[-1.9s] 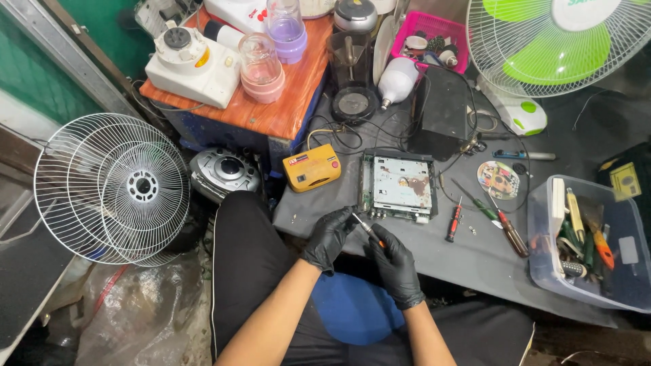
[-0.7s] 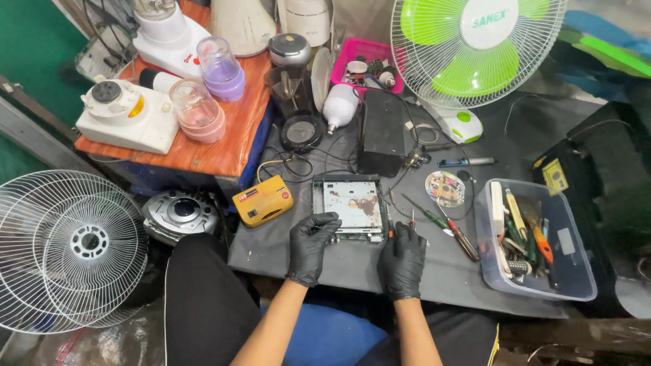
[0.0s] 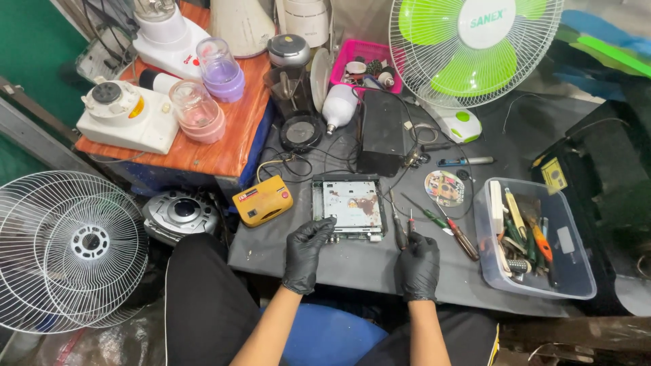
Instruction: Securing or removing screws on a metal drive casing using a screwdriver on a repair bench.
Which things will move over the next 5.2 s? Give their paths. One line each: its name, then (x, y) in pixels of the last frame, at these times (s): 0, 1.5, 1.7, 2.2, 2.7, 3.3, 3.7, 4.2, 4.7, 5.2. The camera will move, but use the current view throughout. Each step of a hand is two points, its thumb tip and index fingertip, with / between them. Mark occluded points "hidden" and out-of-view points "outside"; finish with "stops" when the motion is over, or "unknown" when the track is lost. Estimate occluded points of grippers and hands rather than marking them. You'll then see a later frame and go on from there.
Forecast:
small red and black precision screwdriver: (411, 226) (342, 251) (338, 250) (338, 253) (336, 250) stops
left hand: (335, 228)/(335, 223) (319, 230)/(318, 221) (321, 232)/(319, 222) (321, 232)/(319, 222) (321, 231)/(321, 221) (320, 231)/(319, 221) (318, 233)/(318, 221) (316, 229)/(316, 218) stops
right hand: (407, 247)/(409, 238) (348, 269)/(339, 250) (347, 272)/(338, 250) (343, 274)/(337, 250) (337, 272)/(336, 250) stops

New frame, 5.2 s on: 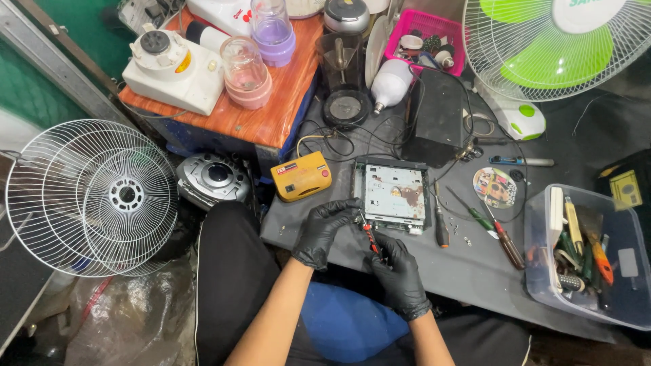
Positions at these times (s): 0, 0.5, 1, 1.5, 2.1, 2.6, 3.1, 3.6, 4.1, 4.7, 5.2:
right hand: (371, 257)/(372, 236) (375, 258)/(374, 234) (373, 258)/(375, 234) (375, 259)/(375, 235) (393, 257)/(381, 233) (391, 256)/(383, 232) (392, 256)/(383, 233) (395, 257)/(387, 233) (391, 255)/(386, 231) stops

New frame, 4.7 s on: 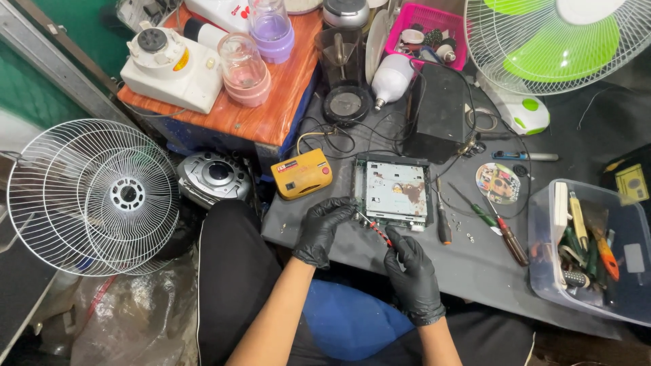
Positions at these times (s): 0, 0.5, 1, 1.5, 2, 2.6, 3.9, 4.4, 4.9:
small red and black precision screwdriver: (377, 231) (377, 230) (377, 230) (377, 231) (382, 233) (382, 235) (398, 228) (419, 179) (402, 160)
left hand: (351, 211)/(351, 200) (352, 211)/(353, 200) (354, 213)/(355, 202) (355, 214)/(357, 205) (355, 215)/(358, 206) (355, 218)/(359, 209) (349, 203)/(357, 196) (372, 214)/(352, 169) (377, 218)/(365, 171)
right hand: (394, 251)/(388, 230) (395, 250)/(387, 230) (394, 252)/(387, 230) (395, 251)/(389, 229) (395, 248)/(391, 234) (395, 248)/(392, 233) (403, 240)/(407, 231) (429, 183)/(432, 182) (420, 150)/(416, 158)

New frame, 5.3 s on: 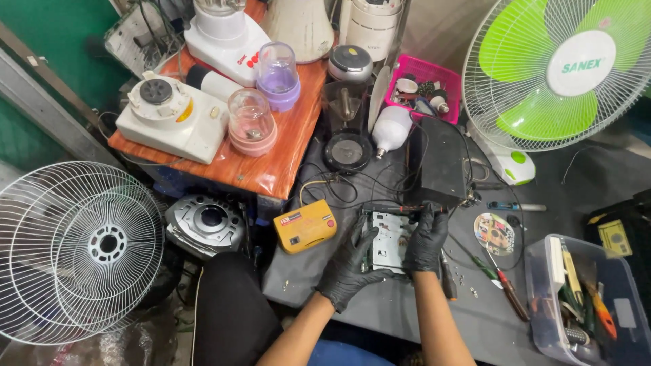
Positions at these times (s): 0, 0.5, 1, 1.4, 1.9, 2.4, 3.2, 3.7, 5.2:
small red and black precision screwdriver: (405, 208) (402, 211) (402, 211) (402, 211) (402, 211) (402, 210) (394, 203) (396, 201) (389, 202)
right hand: (430, 207)/(427, 200) (415, 200)/(412, 211) (409, 205)/(407, 211) (410, 206)/(408, 210) (409, 207)/(409, 210) (403, 207)/(403, 207) (396, 200)/(398, 193) (396, 200)/(401, 191) (388, 197)/(393, 194)

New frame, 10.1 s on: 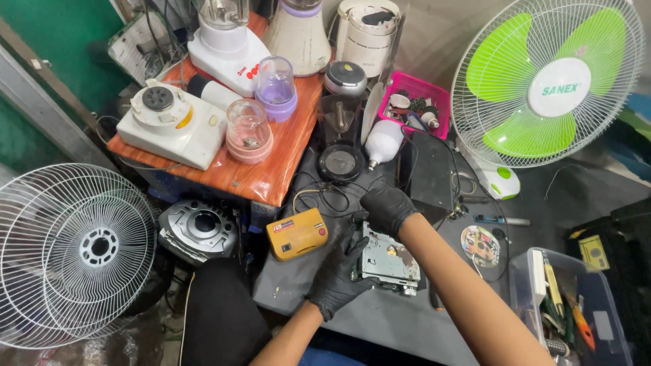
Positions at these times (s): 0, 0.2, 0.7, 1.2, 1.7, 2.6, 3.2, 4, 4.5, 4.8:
right hand: (375, 214)/(371, 210) (381, 211)/(382, 212) (380, 215)/(377, 213) (378, 217)/(383, 214) (377, 216)/(382, 210) (388, 215)/(377, 217) (392, 217)/(380, 219) (381, 210)/(377, 212) stops

